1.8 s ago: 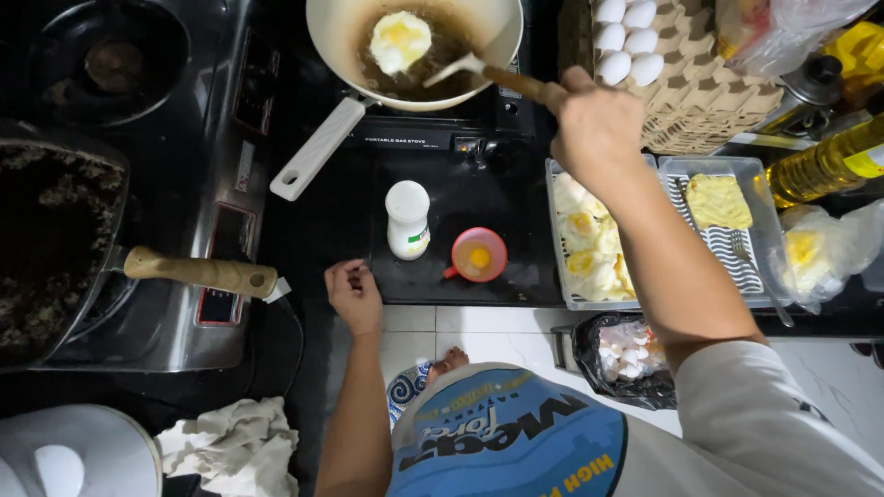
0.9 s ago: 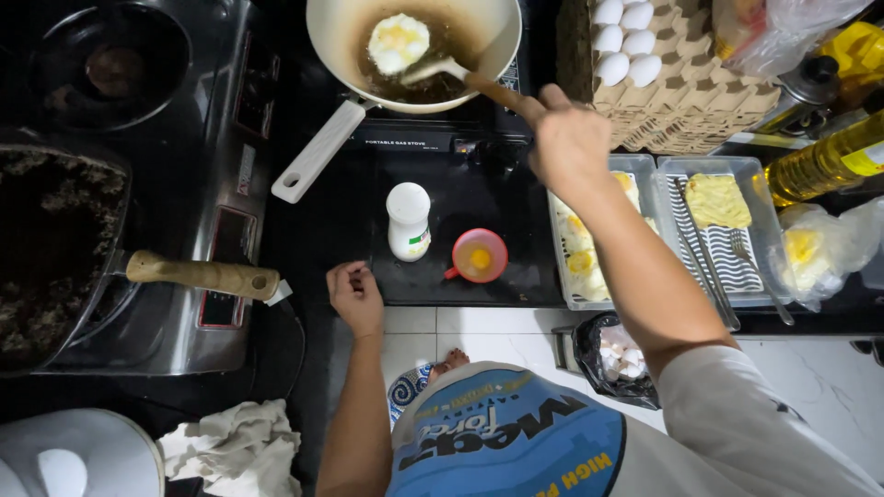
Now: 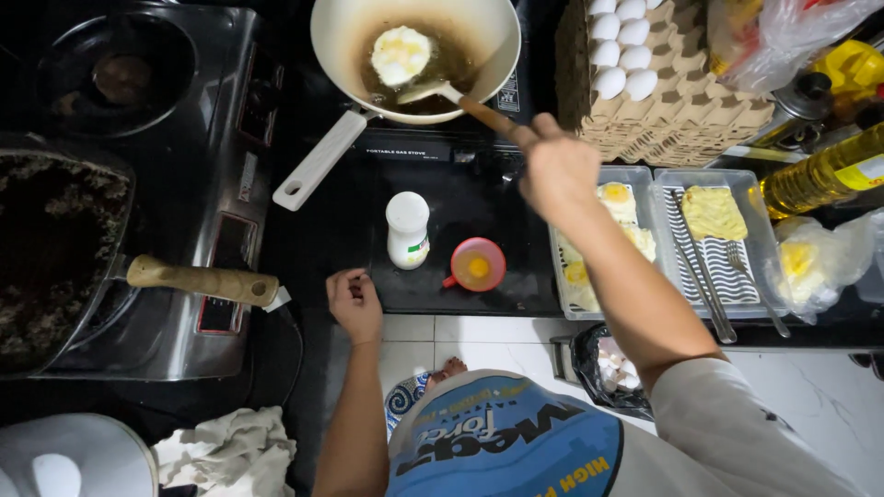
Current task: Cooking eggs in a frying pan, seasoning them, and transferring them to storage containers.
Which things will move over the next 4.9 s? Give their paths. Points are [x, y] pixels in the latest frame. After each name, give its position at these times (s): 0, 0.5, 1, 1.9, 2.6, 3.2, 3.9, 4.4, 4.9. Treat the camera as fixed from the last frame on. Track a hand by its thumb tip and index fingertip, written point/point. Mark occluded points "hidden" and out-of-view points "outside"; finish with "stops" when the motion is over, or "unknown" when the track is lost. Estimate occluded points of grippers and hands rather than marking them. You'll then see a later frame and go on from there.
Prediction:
wooden-handled spatula: [470, 105] [460, 94] [460, 82] [460, 84] [470, 94] stops
red plastic cup: [477, 264] [477, 264] [477, 264] [479, 265] [465, 143] [389, 59] [378, 51] [394, 23] [409, 18]
fried egg: [401, 55] [401, 55] [410, 40] stops
cracked egg with yellow yolk: [478, 266] [478, 266] [478, 266] [478, 266] [457, 165] [391, 68] [419, 91] stops
left hand: [361, 276]/[362, 273] [359, 276]/[360, 273] [398, 302]/[389, 292] [446, 285]/[449, 281] [389, 163]/[396, 173] [361, 53]/[351, 58] [381, 70]/[380, 51] [392, 63]/[391, 56] [399, 71]/[400, 65]
right hand: [538, 175]/[513, 138] [524, 172]/[504, 133] [503, 140]/[490, 123] [493, 144]/[500, 118] [672, 212]/[687, 188] [719, 281]/[733, 258] [714, 291]/[724, 270] [699, 293]/[708, 270] [686, 309]/[692, 290]

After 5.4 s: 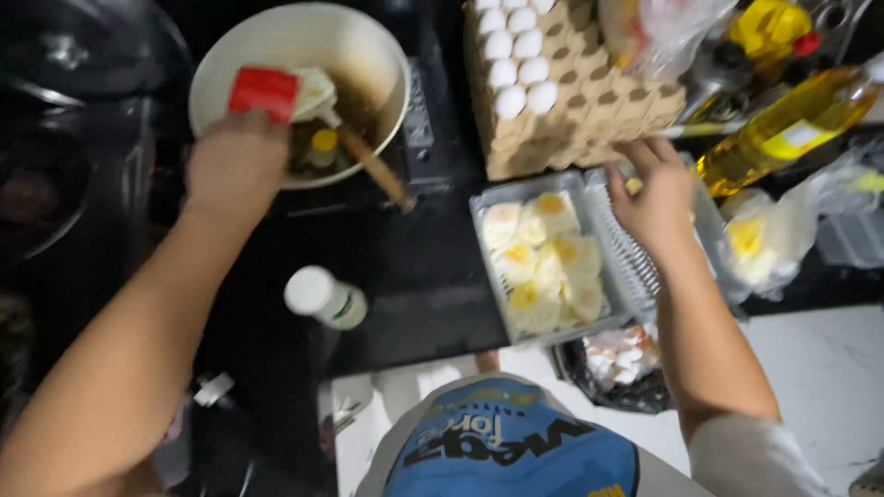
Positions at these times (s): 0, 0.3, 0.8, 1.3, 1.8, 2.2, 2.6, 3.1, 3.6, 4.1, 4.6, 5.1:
red plastic cup: [265, 94] [251, 120] [260, 171] [418, 288] [413, 314] [422, 327] stops
white-shelled egg: hidden outside [553, 32] [569, 80] [466, 282] [458, 287] [456, 291] [431, 299] [427, 309] [424, 298] stops
left hand: [270, 143]/[266, 136] [214, 112]/[215, 131] [204, 258]/[225, 281] [396, 314]/[403, 329] [392, 329]/[395, 342] [386, 334]/[389, 347] [385, 336]/[387, 349] [410, 339]/[396, 317] [424, 326]/[430, 293] [423, 315]/[426, 277] [419, 311]/[424, 278] [418, 308]/[425, 276]
right hand: [606, 166]/[610, 145] [546, 14]/outside [541, 11]/outside [559, 100]/[569, 56] [458, 287]/[470, 269] [453, 299]/[457, 275] [451, 301]/[456, 276] [432, 293]/[429, 280] [429, 308]/[420, 290] [422, 312]/[415, 281] stops

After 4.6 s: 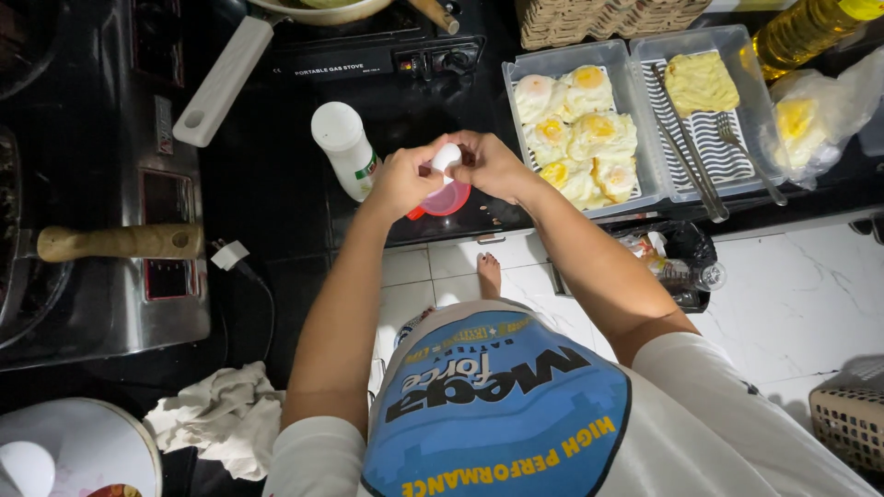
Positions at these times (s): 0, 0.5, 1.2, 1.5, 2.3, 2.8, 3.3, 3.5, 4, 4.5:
white-shelled egg: [446, 159] [445, 154] [445, 155] [447, 157] [450, 166] [447, 177] [445, 154] [450, 164] [477, 160] [596, 250]
left hand: [442, 175]/[447, 140] [441, 171]/[448, 138] [444, 174]/[447, 138] [443, 177]/[448, 143] [441, 185]/[443, 151] [435, 193]/[446, 167] [441, 176]/[441, 147] [439, 190]/[436, 154] [474, 183]/[456, 147] [598, 252]/[613, 195]
right hand: [444, 173]/[437, 146] [442, 170]/[437, 141] [443, 174]/[434, 140] [449, 178]/[445, 143] [452, 185]/[446, 149] [462, 173]/[453, 166] [463, 146]/[461, 141] [471, 167]/[465, 151] [469, 181]/[492, 151] [594, 265]/[609, 240]

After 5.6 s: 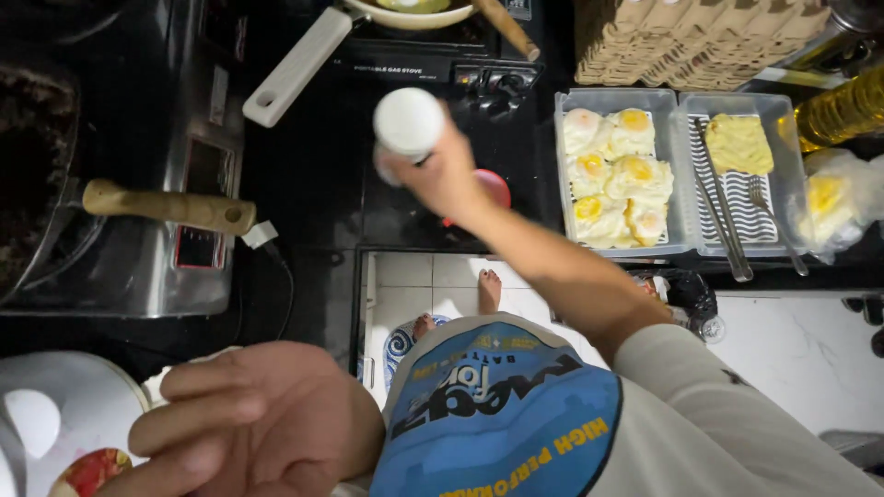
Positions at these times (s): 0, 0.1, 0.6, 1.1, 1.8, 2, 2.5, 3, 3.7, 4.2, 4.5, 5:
white seasoning bottle: [406, 133] [450, 143] [583, 136] [584, 130] [604, 132] [617, 133] [595, 145] [371, 151] [360, 162] stops
crumpled white cloth: [157, 384] [157, 384] [157, 384] [157, 384] [157, 384] [157, 384] [157, 384] [157, 384] [157, 384] [231, 402] [230, 401] [250, 380]
left hand: outside/[205, 455] outside/[224, 458] [280, 472]/[237, 458] [283, 459]/[238, 446] [323, 424]/[290, 400] [333, 420]/[302, 399] [336, 420]/[306, 397] [360, 406]/[326, 392] [156, 340]/[136, 344] [249, 383]/[204, 404] [232, 391]/[226, 380] [279, 260]/[289, 245]
right hand: [383, 159]/[406, 106] [434, 173]/[449, 95] [543, 156]/[511, 145] [541, 144]/[513, 127] [559, 145]/[532, 121] [571, 141]/[544, 121] [574, 166]/[582, 108] [351, 175]/[368, 112] [510, 230]/[483, 222] [480, 243]/[461, 240] [470, 267]/[453, 260] [460, 294]/[456, 293]

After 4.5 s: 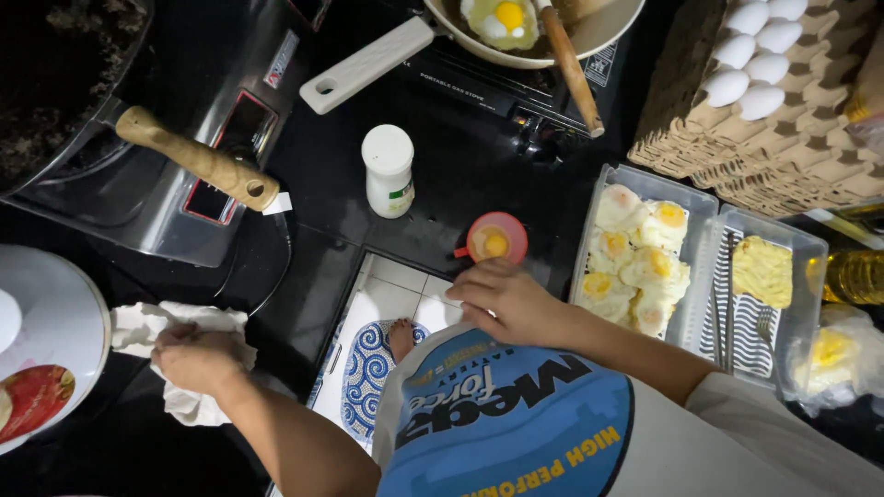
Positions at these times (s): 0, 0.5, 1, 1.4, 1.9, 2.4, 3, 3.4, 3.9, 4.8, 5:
crumpled white cloth: [186, 352] [196, 333] stops
left hand: [192, 340]/[190, 327] [278, 246]/[293, 233] [455, 292]/[449, 276] [529, 356]/[515, 356] [491, 348]/[507, 344] [359, 310]/[364, 306] [385, 314]/[388, 306] stops
right hand: [461, 308]/[447, 295] [442, 332]/[438, 328] [449, 357]/[462, 350] [460, 381]/[486, 399] [530, 405]/[534, 428] [526, 453]/[532, 447] [518, 445]/[514, 440] [519, 444]/[515, 440] [514, 448]/[511, 441] [562, 308]/[553, 301] [592, 174]/[610, 148]

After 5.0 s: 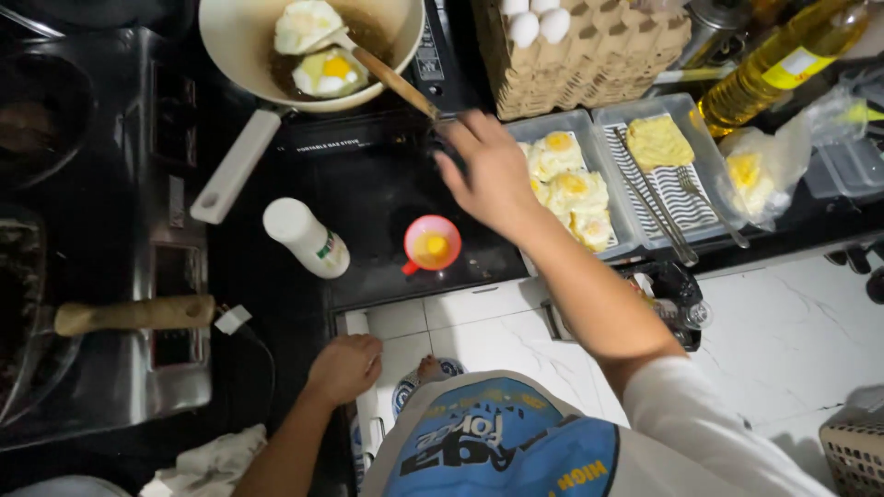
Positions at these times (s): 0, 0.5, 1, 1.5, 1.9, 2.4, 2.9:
wooden-handled spatula: [377, 69] [377, 69] [377, 69] [361, 55] [369, 57] [385, 69] [385, 69]
right hand: [437, 157]/[437, 132] [453, 124]/[447, 123] [458, 129]/[454, 130] [412, 112]/[395, 84] [408, 108]/[404, 69] [448, 151]/[437, 152] [438, 138]/[431, 144]

